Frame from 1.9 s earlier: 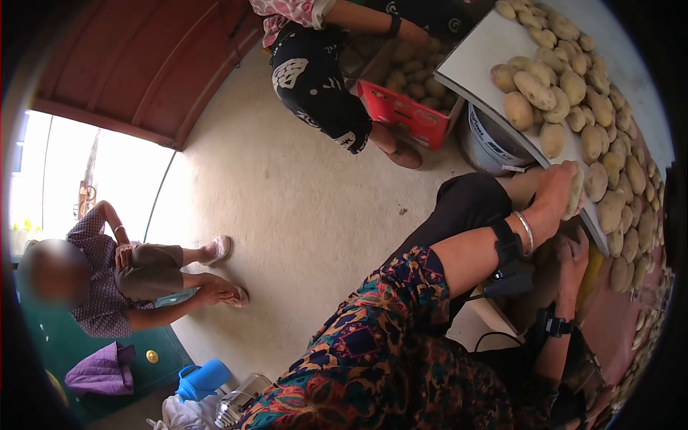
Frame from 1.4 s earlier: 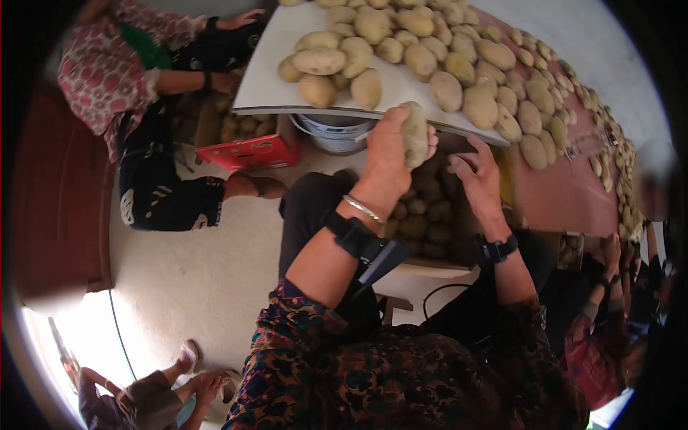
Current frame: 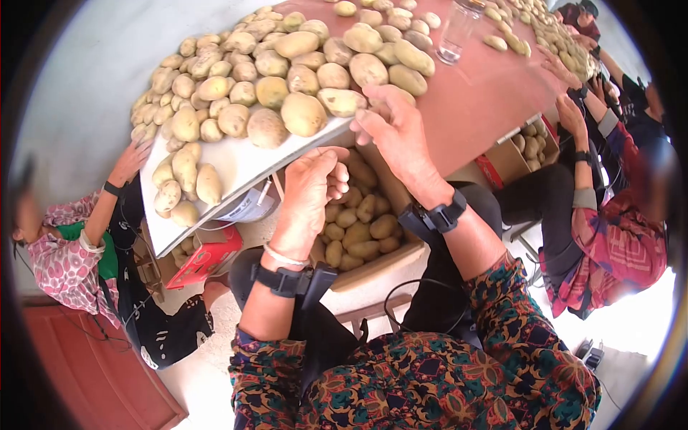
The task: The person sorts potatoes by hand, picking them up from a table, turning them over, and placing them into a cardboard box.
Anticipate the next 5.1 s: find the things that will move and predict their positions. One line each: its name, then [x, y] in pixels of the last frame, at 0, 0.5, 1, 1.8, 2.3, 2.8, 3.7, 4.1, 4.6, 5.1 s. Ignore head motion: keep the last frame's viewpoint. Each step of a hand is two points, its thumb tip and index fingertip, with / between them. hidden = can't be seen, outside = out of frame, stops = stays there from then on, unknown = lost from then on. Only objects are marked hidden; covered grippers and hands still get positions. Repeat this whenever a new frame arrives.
smooth oblong tan potato: [209, 184] [209, 184] [204, 186] hidden hidden hidden hidden hidden [317, 178] [339, 159]
pale spotted potato: [168, 196] [168, 196] [168, 196] [180, 182] [178, 191] [192, 191] [195, 173] [194, 175] [199, 166] [191, 162]
long yellowish potato: [186, 164] [186, 164] [186, 164] [205, 146] [209, 156] [214, 156] [224, 151] [233, 161] stops
left hand: [332, 153]/[343, 156] [225, 166]/[235, 157] [169, 214]/[172, 205] [168, 194]/[169, 185] [169, 202]/[176, 197] [190, 201]/[198, 204] [220, 188]/[220, 191] [211, 191]/[197, 187] [212, 173]/[201, 178] [186, 170]/[192, 168]
right hand: [361, 114]/[362, 95] [292, 169]/[291, 155] [209, 201]/[198, 162] [213, 175]/[191, 157] [224, 169]/[207, 158] [222, 165]/[215, 148] [230, 163]/[238, 142] [237, 170]/[244, 155] [296, 149]/[295, 164] [333, 124]/[314, 145]

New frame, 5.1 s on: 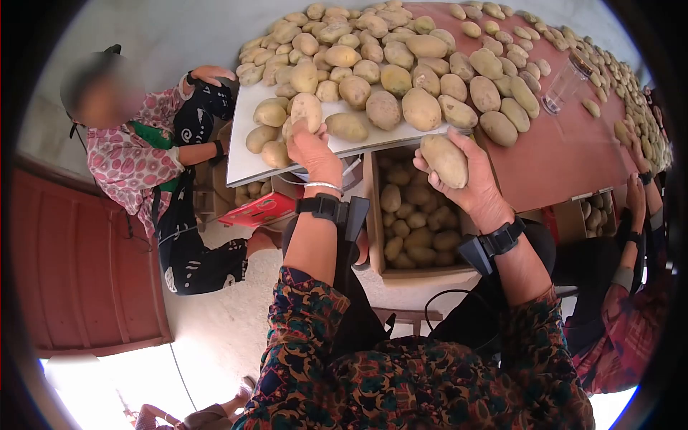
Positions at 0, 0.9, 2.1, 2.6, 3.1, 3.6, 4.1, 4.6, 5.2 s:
smooth oblong tan potato: [444, 161] [445, 169] [455, 165] [484, 145] [496, 148] [484, 143] [408, 174] [381, 165] [396, 171]
pale spotted potato: [305, 113] [312, 207] [330, 211] [373, 212] [391, 220] hidden hidden hidden hidden
large round yellow potato: [421, 109] [421, 109] [421, 109] [421, 109] [421, 109] [421, 109] [421, 109] [425, 113] [461, 99]
left hand: [299, 117]/[303, 119] [284, 206]/[323, 190] [312, 213]/[335, 190] [353, 203]/[377, 195] [392, 216]/[383, 204] [386, 163]/[386, 159] [384, 137]/[416, 147] [348, 141]/[376, 141] [382, 138]/[402, 148]
right hand: [452, 129]/[428, 141] [450, 140]/[433, 144] [461, 137]/[444, 141] [503, 123]/[477, 117] [512, 124]/[495, 120] [507, 119]/[481, 116] [462, 126]/[451, 114] [425, 132]/[427, 104] [496, 79]/[468, 75]

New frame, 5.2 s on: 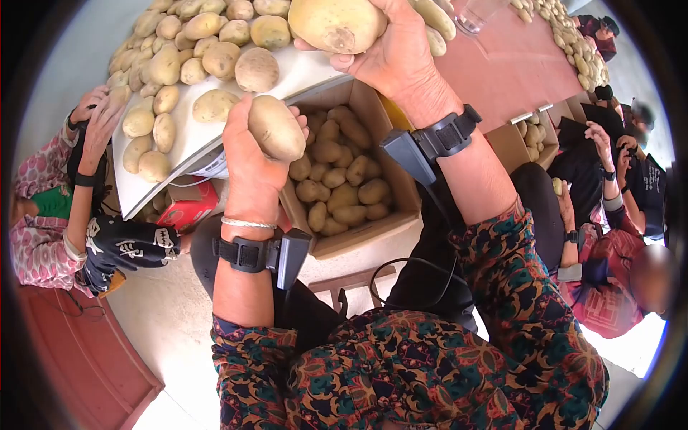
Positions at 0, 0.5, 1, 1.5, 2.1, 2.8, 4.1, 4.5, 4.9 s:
long yellowish potato: [215, 106] [215, 106] [215, 106] [215, 106] [215, 106] [215, 106] [335, 54] [358, 44] [294, 73]
large round yellow potato: [335, 21] [366, 28] [284, 118] [257, 147] [274, 148] hidden hidden hidden hidden
brownish blotchy potato: [256, 69] [256, 69] [256, 69] [250, 71] [296, 33] [240, 139] [282, 142] [317, 142] hidden
left hand: [247, 97]/[277, 100] [288, 103]/[292, 101] [239, 93]/[280, 81] [213, 134]/[234, 123] [242, 124]/[255, 123] [201, 124]/[236, 109] [251, 117]/[265, 118] [259, 122]/[268, 129] [237, 116]/[269, 116]
right hand: outside outside [288, 60]/[297, 39] [251, 90]/[249, 54] [315, 8]/[285, 25] [245, 75]/[249, 59] [347, 24]/[317, 46] [373, 13]/[340, 29] [284, 65]/[288, 62]

